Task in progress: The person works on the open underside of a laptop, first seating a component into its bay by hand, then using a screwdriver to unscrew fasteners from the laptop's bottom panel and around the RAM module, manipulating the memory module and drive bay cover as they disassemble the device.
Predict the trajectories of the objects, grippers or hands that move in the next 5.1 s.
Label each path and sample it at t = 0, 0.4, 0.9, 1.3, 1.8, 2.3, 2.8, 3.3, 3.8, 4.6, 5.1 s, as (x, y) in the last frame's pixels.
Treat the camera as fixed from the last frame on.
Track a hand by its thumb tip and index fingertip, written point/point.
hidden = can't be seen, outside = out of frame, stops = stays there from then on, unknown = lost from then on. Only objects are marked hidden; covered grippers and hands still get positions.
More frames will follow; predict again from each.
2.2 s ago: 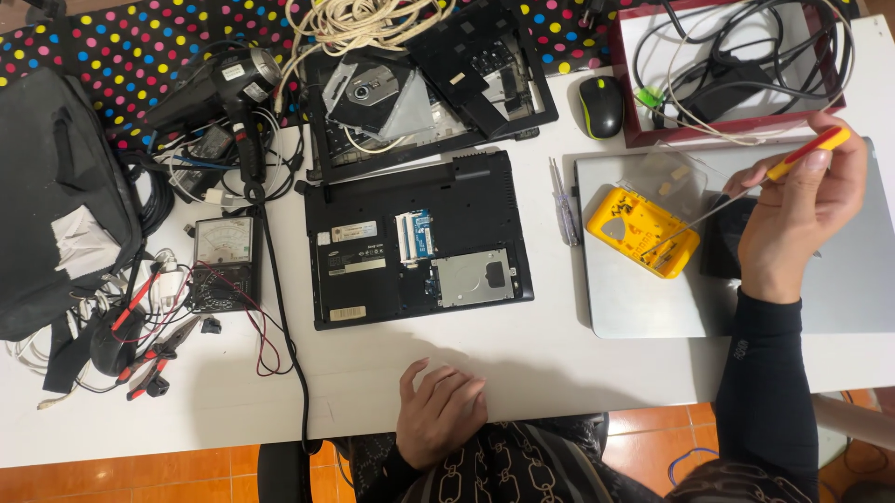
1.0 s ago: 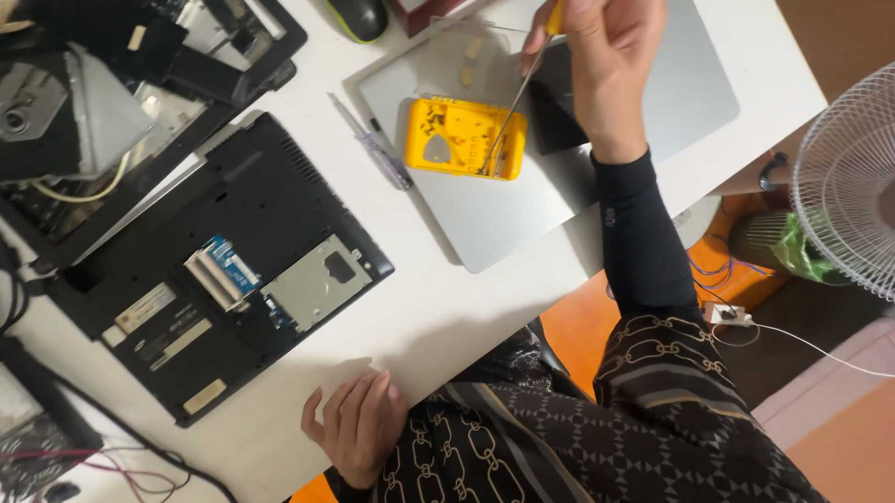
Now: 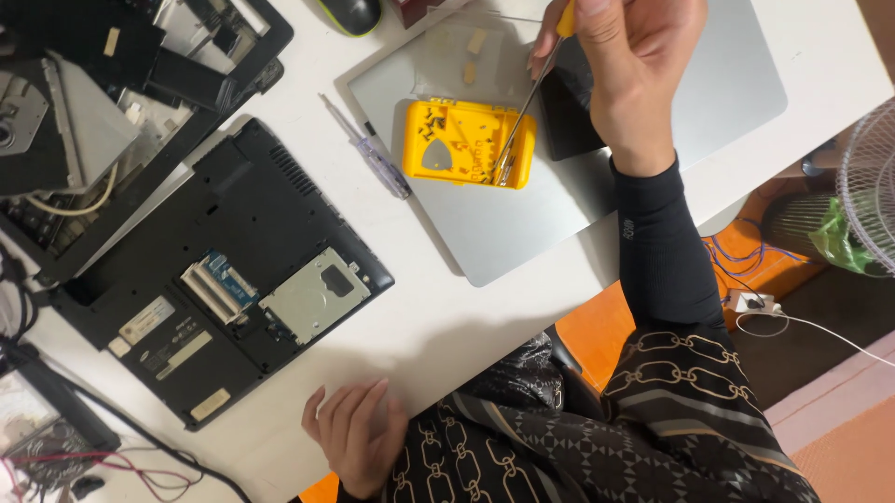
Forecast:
yellow and red screwdriver: (555, 50) (544, 47) (575, 41) (569, 54) (591, 59) (561, 83) (559, 81) (575, 75) (592, 71) (688, 52) (684, 67)
left hand: (390, 394)/(380, 381) (393, 360)/(362, 340) (365, 349)/(322, 329) (361, 332)/(303, 308) (353, 326)/(311, 312) (341, 324)/(312, 314) (383, 292)/(373, 277) (477, 212)/(472, 195) (492, 204)/(487, 186) (482, 193)/(486, 175) (357, 262)/(360, 260)
right hand: (592, 8)/(571, 6) (593, 17)/(567, 17) (622, 22)/(592, 24) (619, 17)/outside (638, 20)/(633, 9) (600, 43)/(588, 30) (590, 45)/(580, 42) (614, 32)/(601, 16) (629, 31)/outside (766, 25)/outside (782, 52)/outside

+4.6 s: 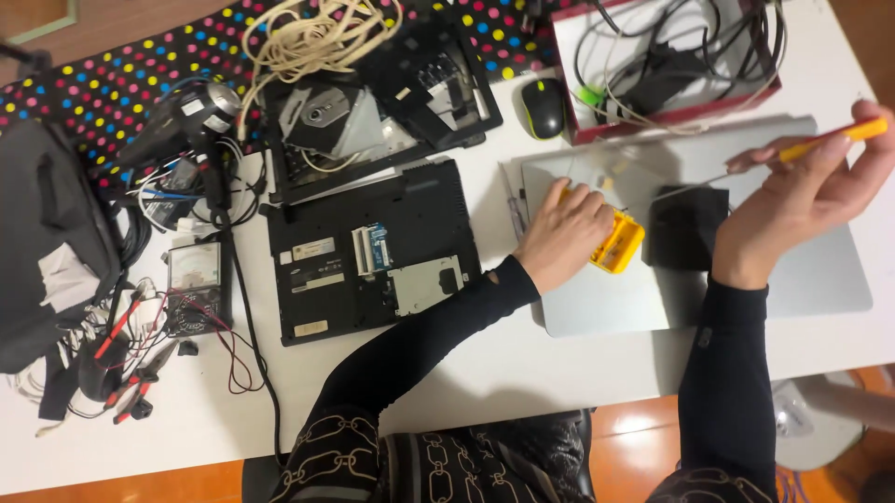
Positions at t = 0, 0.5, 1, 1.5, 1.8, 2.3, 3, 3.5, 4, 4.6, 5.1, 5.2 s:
yellow and red screwdriver: (776, 158) (769, 156) (572, 182) (504, 244) (485, 257) (461, 267) (462, 228) (387, 221) (318, 253) (334, 252) (344, 249) (334, 251)
small black screw: hidden hidden hidden (345, 227) (344, 230) (344, 228) (370, 225) (373, 240) hidden hidden hidden hidden
left hand: (591, 227)/(598, 216) (497, 219)/(502, 217) (359, 227)/(361, 229) (321, 226)/(345, 226) (320, 226)/(344, 225) (326, 227)/(347, 224) (360, 230)/(365, 224) (371, 249)/(364, 240) (379, 278)/(372, 271) (405, 284)/(397, 278) stops
right hand: (834, 148)/(847, 120) (836, 153)/(840, 119) (662, 192)/(700, 133) (552, 273)/(604, 226) (526, 302)/(590, 245) (497, 304)/(559, 253) (469, 234)/(562, 210) (422, 221)/(422, 174) (322, 258)/(301, 230) (334, 262)/(316, 231) (346, 256)/(324, 225) (339, 258)/(313, 230)

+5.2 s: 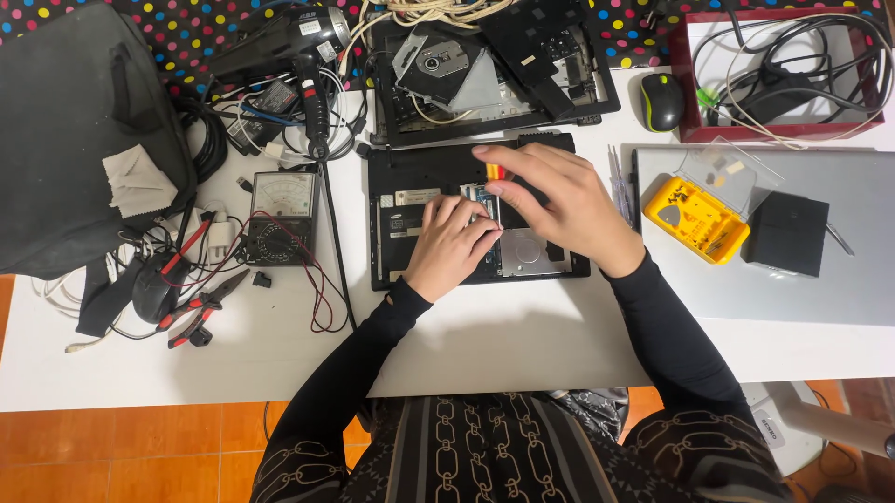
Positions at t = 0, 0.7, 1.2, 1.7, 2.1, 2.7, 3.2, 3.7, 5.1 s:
yellow and red screwdriver: (495, 180) (521, 182) (515, 177) (521, 179) (522, 183) (521, 183) (522, 192) stops
left hand: (498, 236)/(491, 228) (496, 235)/(491, 228) (496, 234)/(492, 227) (494, 237)/(491, 231) (494, 239)/(490, 232) (490, 261)/(488, 251) (492, 287)/(493, 278) stops
right hand: (493, 189)/(483, 152) (520, 189)/(520, 154) (511, 189)/(508, 151) (518, 187)/(519, 157) (518, 189)/(519, 159) (518, 193)/(524, 160) (521, 200)/(529, 165) stops

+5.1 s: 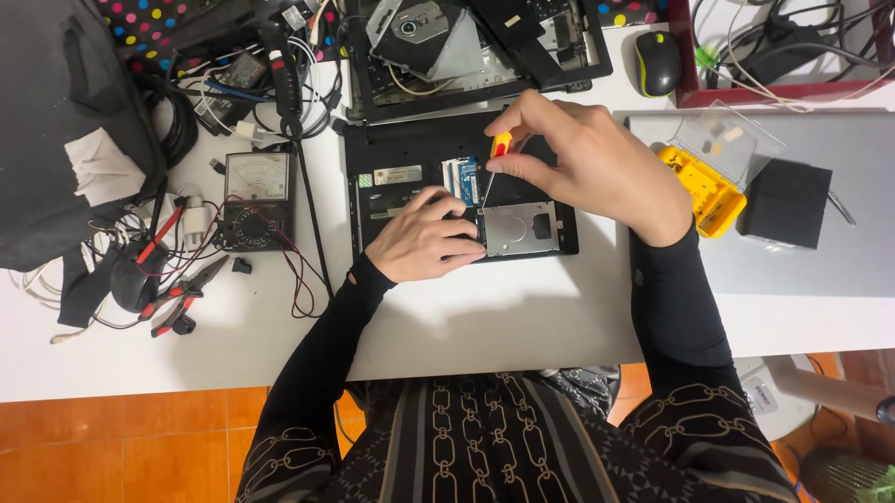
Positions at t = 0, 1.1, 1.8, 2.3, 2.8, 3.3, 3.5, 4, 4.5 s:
yellow and red screwdriver: (496, 156) (495, 159) (497, 155) (493, 155) (495, 155) (492, 158) (492, 161) (479, 170) (471, 167)
left hand: (477, 257)/(474, 253) (479, 256)/(477, 249) (480, 249)/(473, 234) (451, 242)/(452, 233) (447, 237)/(460, 233) (448, 242)/(465, 231) stops
right hand: (496, 168)/(505, 130) (494, 170)/(501, 133) (493, 171)/(486, 135) (484, 169)/(481, 138) (497, 169)/(481, 132) (494, 171)/(476, 135) (489, 180)/(472, 144) (480, 183)/(461, 152) (472, 181)/(448, 148)

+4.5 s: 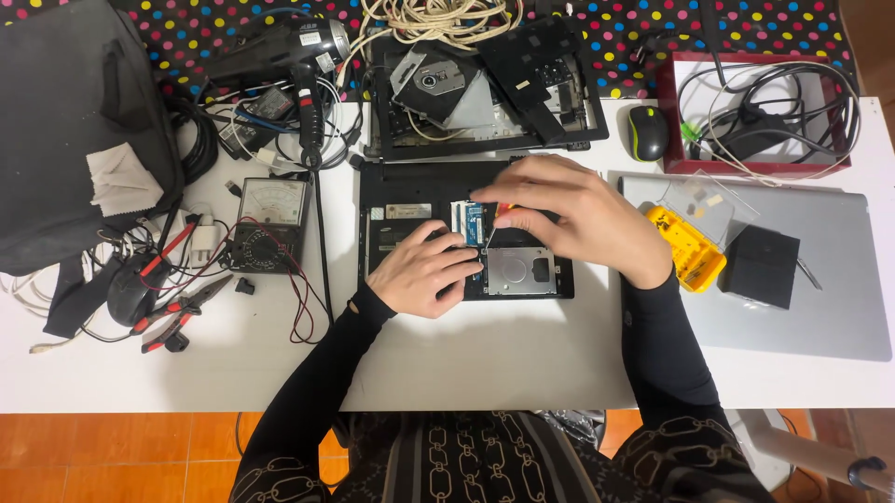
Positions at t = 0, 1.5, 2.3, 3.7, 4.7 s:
right hand: (500, 225)/(482, 194) (511, 235)/(487, 199) (501, 239)/(482, 207) (499, 237)/(489, 210) (496, 245)/(492, 218)

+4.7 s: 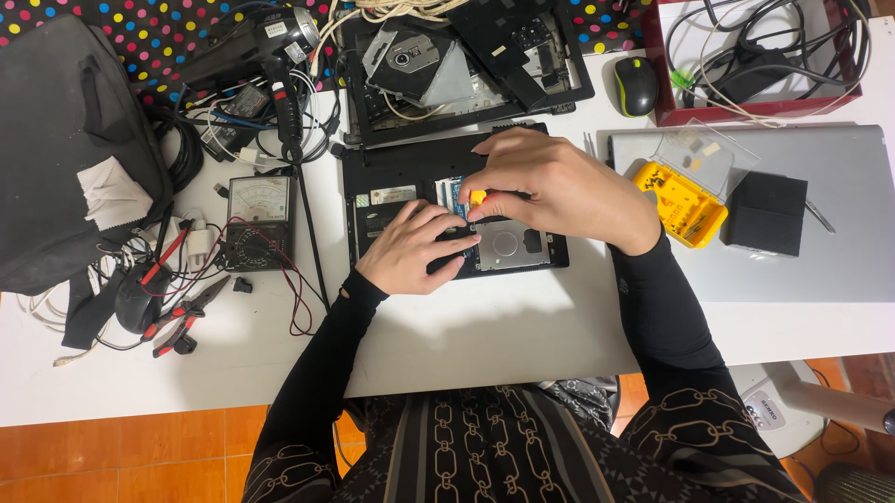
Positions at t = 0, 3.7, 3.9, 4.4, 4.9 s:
yellow and red screwdriver: (477, 200) hidden (792, 15) (643, 99) (627, 110)
left hand: (461, 262)/(475, 241) (464, 112)/(472, 121) (421, 97)/(434, 106) (418, 96)/(434, 104) (427, 98)/(453, 107)
right hand: (477, 217)/(470, 190) outside (871, 4)/outside (722, 112)/(734, 86) (707, 135)/(727, 101)

